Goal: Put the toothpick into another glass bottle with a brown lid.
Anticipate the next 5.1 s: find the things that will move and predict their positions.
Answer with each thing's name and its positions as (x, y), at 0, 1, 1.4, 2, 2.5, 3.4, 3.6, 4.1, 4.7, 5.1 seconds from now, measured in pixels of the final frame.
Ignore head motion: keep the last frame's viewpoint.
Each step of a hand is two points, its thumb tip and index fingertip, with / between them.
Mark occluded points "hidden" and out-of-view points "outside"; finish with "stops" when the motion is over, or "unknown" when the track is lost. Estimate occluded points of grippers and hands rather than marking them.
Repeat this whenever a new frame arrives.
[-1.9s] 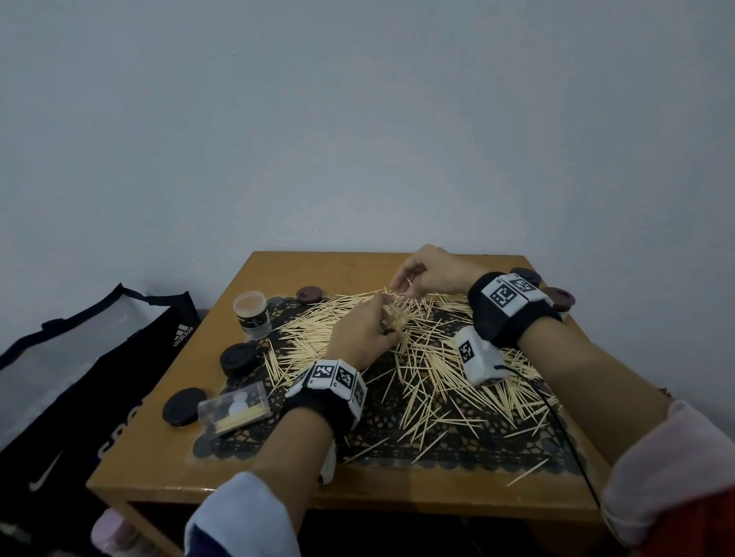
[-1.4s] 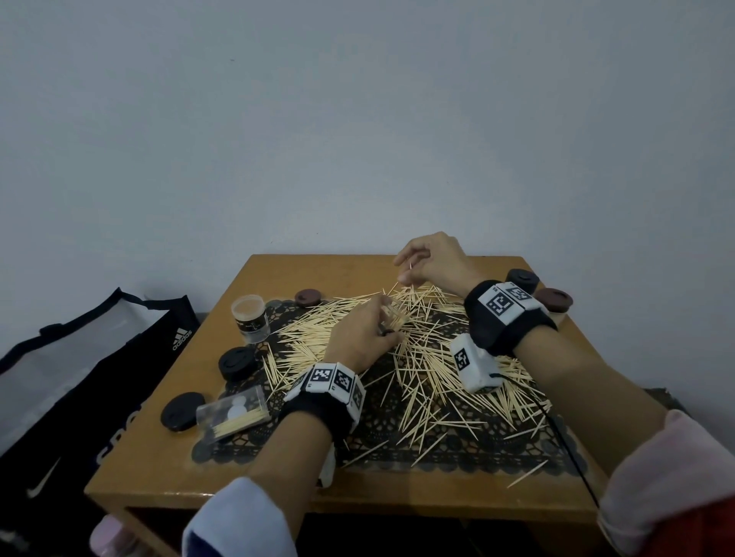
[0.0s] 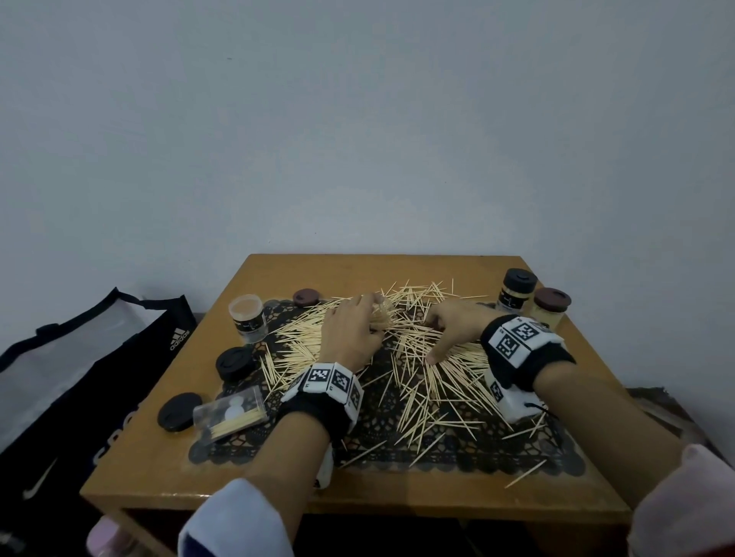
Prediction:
bunch of wooden toothpicks: hidden hidden (410, 336) (411, 337) (411, 333) (397, 307) (397, 306) (393, 309) stops
right hand: (425, 361)/(428, 326) (429, 343)/(398, 307) (401, 355)/(425, 334) (416, 346)/(429, 345) (420, 338)/(429, 339) (407, 307)/(416, 319) (401, 305)/(407, 314) (415, 314)/(391, 300) (403, 310)/(387, 298) (418, 312)/(389, 291)

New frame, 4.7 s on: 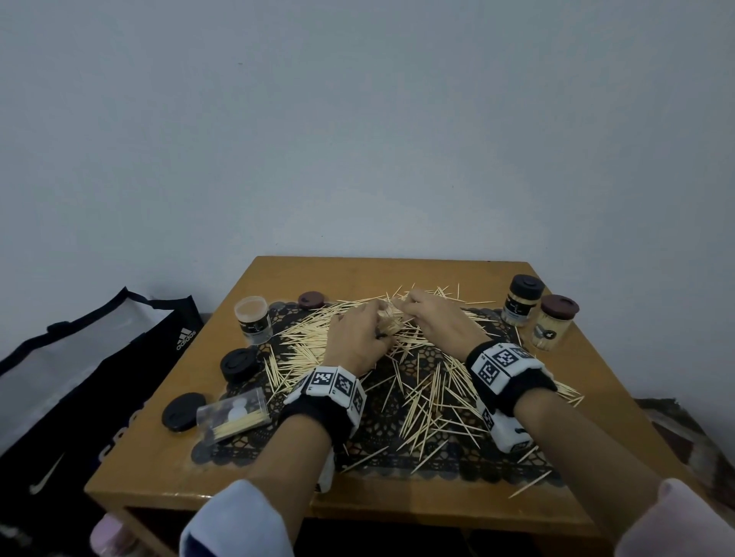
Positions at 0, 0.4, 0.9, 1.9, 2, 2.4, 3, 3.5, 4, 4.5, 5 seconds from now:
small clear toothpick bottle: (386, 322) (387, 323) (389, 324) (384, 320) (382, 320) (391, 324) (389, 320) (387, 317) (386, 316) (376, 309) (374, 306)
left hand: (395, 335)/(385, 305) (397, 339)/(389, 308) (402, 344)/(393, 311) (394, 334)/(385, 301) (391, 334)/(383, 300) (397, 342)/(396, 307) (402, 334)/(392, 300) (397, 332)/(390, 297) (392, 332)/(381, 287) (381, 320)/(368, 292) (391, 312)/(367, 298)
right hand: (408, 314)/(391, 302) (422, 317)/(393, 295) (427, 314)/(399, 307) (396, 315)/(389, 310) (397, 318)/(390, 312) (406, 317)/(403, 315) (403, 305)/(402, 304) (395, 299)/(394, 290) (393, 336)/(391, 300) (400, 347)/(407, 315) (411, 353)/(411, 332)

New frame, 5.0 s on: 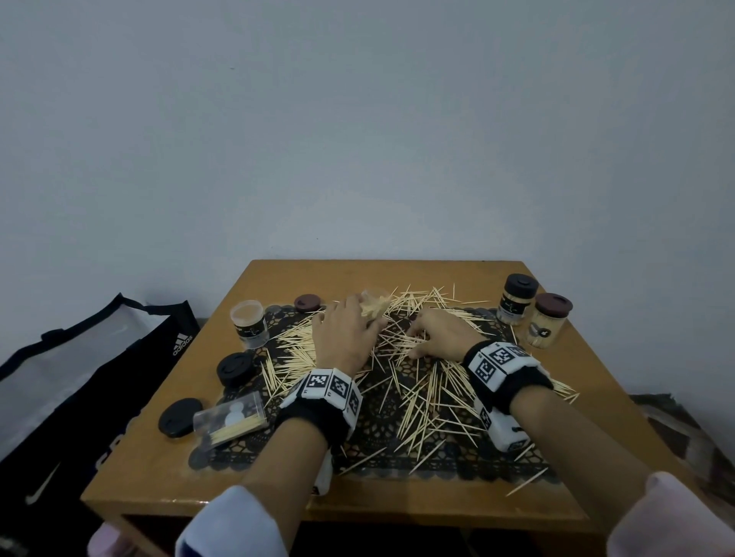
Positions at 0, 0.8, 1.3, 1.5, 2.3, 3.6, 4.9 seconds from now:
small clear toothpick bottle: (370, 308) (358, 307) (375, 314) (380, 318) (386, 319) (388, 317) (376, 314)
bunch of wooden toothpicks: (405, 342) (400, 312) (397, 307) (396, 310) (393, 314) (395, 313) hidden
left hand: (387, 313)/(362, 300) (364, 316)/(345, 299) (387, 329)/(373, 301) (395, 332)/(378, 305) (396, 334)/(376, 312) (402, 333)/(378, 315) (388, 328)/(366, 307)
right hand: (408, 353)/(407, 333) (411, 310)/(417, 320) (406, 308)/(407, 311) (404, 310)/(409, 315) (419, 322)/(390, 295) (419, 308)/(398, 298) (402, 352)/(403, 340)

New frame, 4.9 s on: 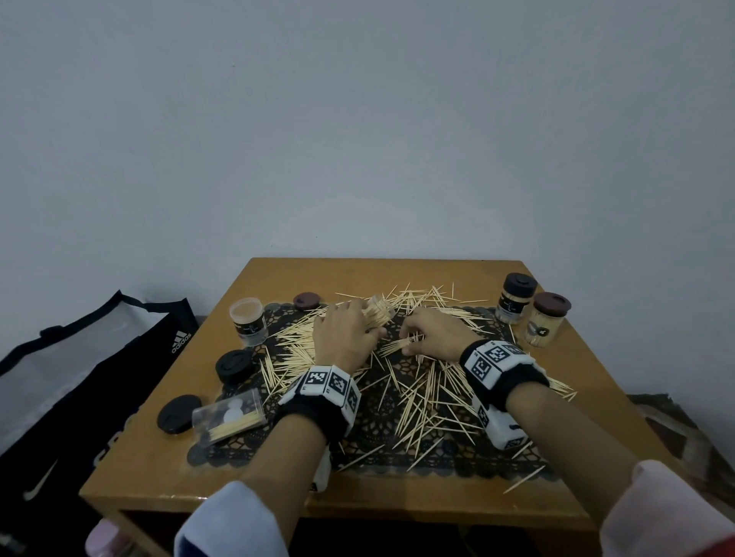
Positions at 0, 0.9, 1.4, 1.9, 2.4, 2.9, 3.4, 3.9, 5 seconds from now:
small clear toothpick bottle: (376, 312) (375, 313) (376, 315) (375, 316) (375, 314) (386, 315) (389, 319) (391, 318) (393, 314)
bunch of wooden toothpicks: (397, 346) (399, 347) (401, 346) (403, 339) (396, 310) (396, 311) (399, 315) (399, 312) hidden
left hand: (387, 326)/(365, 306) (387, 328)/(366, 307) (387, 328)/(365, 306) (383, 331)/(365, 305) (384, 330)/(369, 301) (397, 334)/(380, 308) (399, 341)/(385, 312) (401, 336)/(386, 310) (405, 329)/(384, 307)
right hand: (400, 350)/(402, 338) (410, 349)/(409, 341) (408, 344)/(413, 342) (411, 330)/(416, 333) (407, 312)/(408, 315) (411, 312)/(393, 293) (405, 313)/(396, 296) (412, 307)/(400, 305) (435, 300)/(443, 295)

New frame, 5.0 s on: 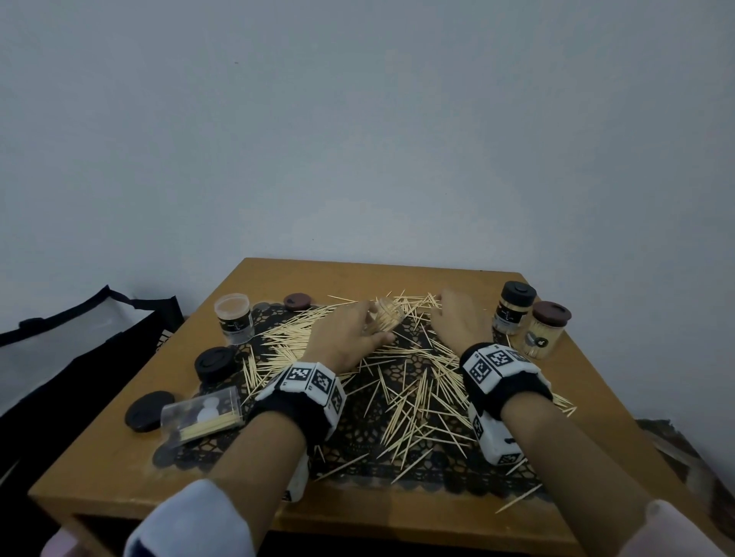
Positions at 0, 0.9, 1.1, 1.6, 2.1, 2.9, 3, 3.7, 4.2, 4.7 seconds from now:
bunch of wooden toothpicks: hidden hidden (435, 356) (438, 360) (436, 357) (422, 342) (420, 340) (418, 315) (402, 312) (396, 310)
right hand: (430, 305)/(438, 300) (430, 339)/(442, 336) (426, 377)/(457, 341) (442, 385)/(450, 348) (450, 359)/(453, 354) (441, 343)/(437, 340) (439, 340)/(437, 339) (433, 323)/(433, 324) (418, 316)/(419, 317) (411, 311)/(408, 313)

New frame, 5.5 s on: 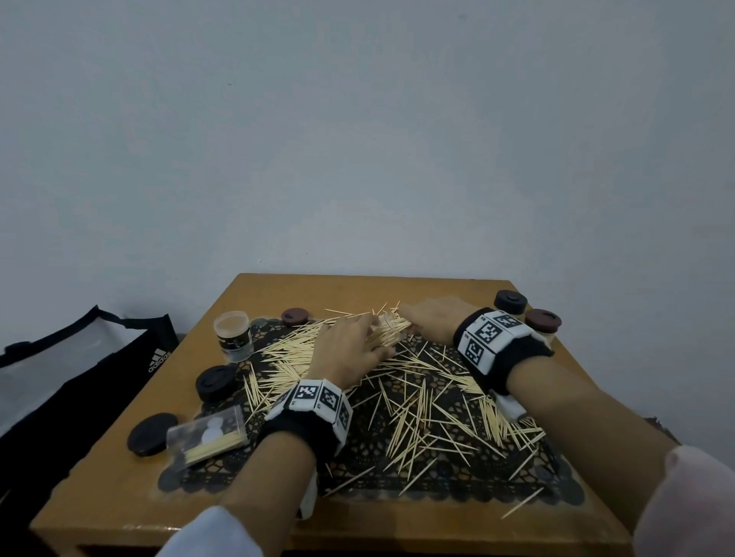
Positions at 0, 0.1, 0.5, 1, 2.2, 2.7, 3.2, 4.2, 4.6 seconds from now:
right hand: (408, 325)/(408, 320) (407, 322)/(407, 318) (408, 326)/(392, 313) (401, 316)/(392, 312) (396, 302)/(391, 299) (400, 275)/(393, 275) (383, 281)/(383, 279) (405, 305)/(399, 300) (397, 306)/(394, 299)

